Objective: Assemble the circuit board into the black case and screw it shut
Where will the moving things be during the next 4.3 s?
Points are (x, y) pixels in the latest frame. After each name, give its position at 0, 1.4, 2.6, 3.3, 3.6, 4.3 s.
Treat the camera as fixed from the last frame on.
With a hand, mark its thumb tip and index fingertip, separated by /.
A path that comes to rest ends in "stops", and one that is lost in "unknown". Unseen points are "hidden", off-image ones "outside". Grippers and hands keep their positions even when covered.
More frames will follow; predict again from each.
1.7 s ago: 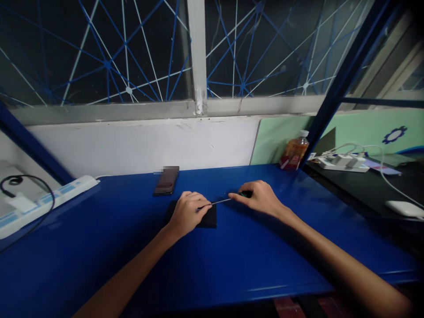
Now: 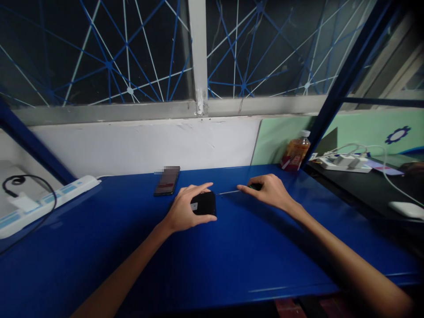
green and black screwdriver: (246, 189) (241, 198) stops
left hand: (214, 218)/(213, 184) (214, 226)/(216, 195) stops
right hand: (240, 186)/(251, 193) (239, 204)/(241, 196) (240, 197)/(244, 203) (240, 196)/(246, 203) (242, 205)/(242, 196) (240, 199)/(245, 200)

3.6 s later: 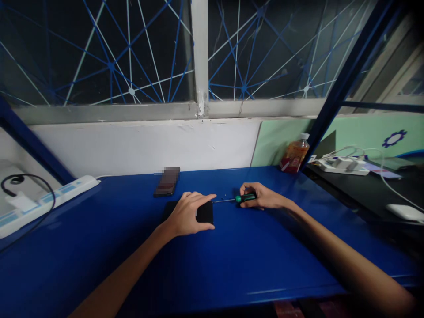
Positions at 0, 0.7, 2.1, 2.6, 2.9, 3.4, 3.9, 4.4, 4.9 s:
green and black screwdriver: (240, 199) (240, 198) (240, 198) (239, 198) (239, 198) (239, 196) (240, 196) (250, 188) (248, 191)
right hand: (242, 207)/(242, 197) (241, 200)/(245, 202) (241, 203)/(243, 197) (240, 198)/(244, 198) (242, 198)/(248, 202) (242, 200)/(244, 194) (241, 192)/(247, 199) (250, 183)/(254, 190) (247, 185)/(252, 193)

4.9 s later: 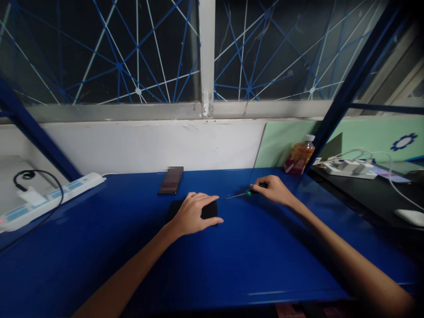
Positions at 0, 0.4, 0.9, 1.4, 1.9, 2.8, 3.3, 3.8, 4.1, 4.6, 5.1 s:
black rectangular case: (195, 212) (195, 213) (195, 213) (194, 213) (195, 212) (197, 203) stops
green and black screwdriver: (251, 192) (245, 197) (244, 197) (244, 197) (247, 195) stops
left hand: (222, 222)/(221, 199) (218, 211)/(221, 207) (217, 208)/(218, 210) (216, 206)/(219, 208) (221, 229)/(221, 197) (218, 213)/(218, 188) stops
right hand: (251, 185)/(256, 194) (244, 190)/(249, 200) (244, 190)/(249, 200) (244, 190)/(248, 199) (247, 189)/(251, 197) (249, 189)/(253, 197) (254, 201)/(256, 196) (252, 199)/(253, 192) (250, 191)/(252, 192) (251, 190)/(253, 193) (251, 191)/(252, 189)

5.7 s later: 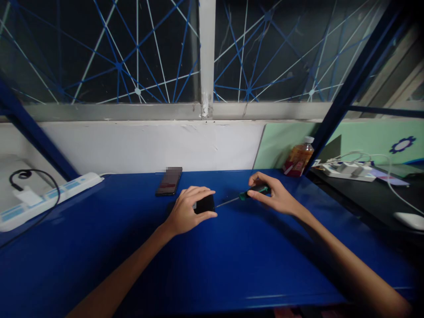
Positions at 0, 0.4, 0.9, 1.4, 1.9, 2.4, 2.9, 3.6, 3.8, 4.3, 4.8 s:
right hand: (248, 194)/(252, 189) (249, 192)/(254, 188) (251, 190)/(256, 186) (250, 194)/(255, 188) (250, 192)/(253, 184) (250, 191)/(256, 186) (250, 189)/(253, 181) (251, 194)/(250, 175) (249, 192)/(256, 181) (250, 193)/(254, 181) (248, 193)/(250, 180)

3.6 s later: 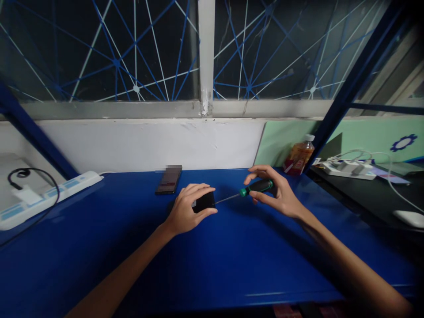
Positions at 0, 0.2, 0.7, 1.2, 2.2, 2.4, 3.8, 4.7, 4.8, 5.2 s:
black rectangular case: (194, 204) (194, 204) (195, 204) (195, 205) (192, 209) (191, 207) (186, 228) (186, 228) (190, 223) (190, 220)
left hand: (216, 210)/(215, 191) (216, 210)/(215, 191) (216, 210)/(216, 191) (218, 212)/(217, 192) (214, 216)/(216, 208) (210, 212)/(209, 199) (199, 201)/(205, 195) (205, 198)/(197, 212) (202, 193)/(197, 202) (203, 194)/(197, 202)
right hand: (251, 193)/(250, 174) (249, 190)/(255, 179) (250, 191)/(254, 179) (248, 192)/(250, 179) (247, 189)/(247, 180) (247, 189)/(248, 179) (244, 189)/(245, 181) stops

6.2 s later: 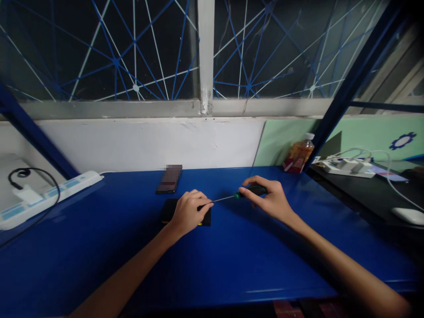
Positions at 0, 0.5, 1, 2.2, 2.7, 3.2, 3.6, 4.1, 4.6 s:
black rectangular case: (187, 212) (187, 212) (187, 212) (187, 212) (189, 211) (193, 206) stops
green and black screwdriver: (241, 194) (241, 194) (242, 193) (240, 195) (245, 190) (245, 189) stops
left hand: (212, 203)/(214, 206) (211, 203)/(215, 204) (212, 201)/(215, 202) (212, 204)/(216, 205) (212, 227)/(216, 194) (211, 218)/(217, 187) (212, 221)/(218, 188) stops
right hand: (242, 191)/(244, 189) (242, 192)/(245, 189) (243, 189)/(246, 188) (241, 196)/(242, 186) (245, 188)/(247, 182) (247, 186)/(248, 181) (246, 186)/(248, 182) (249, 182)/(252, 171) (249, 182)/(252, 170)

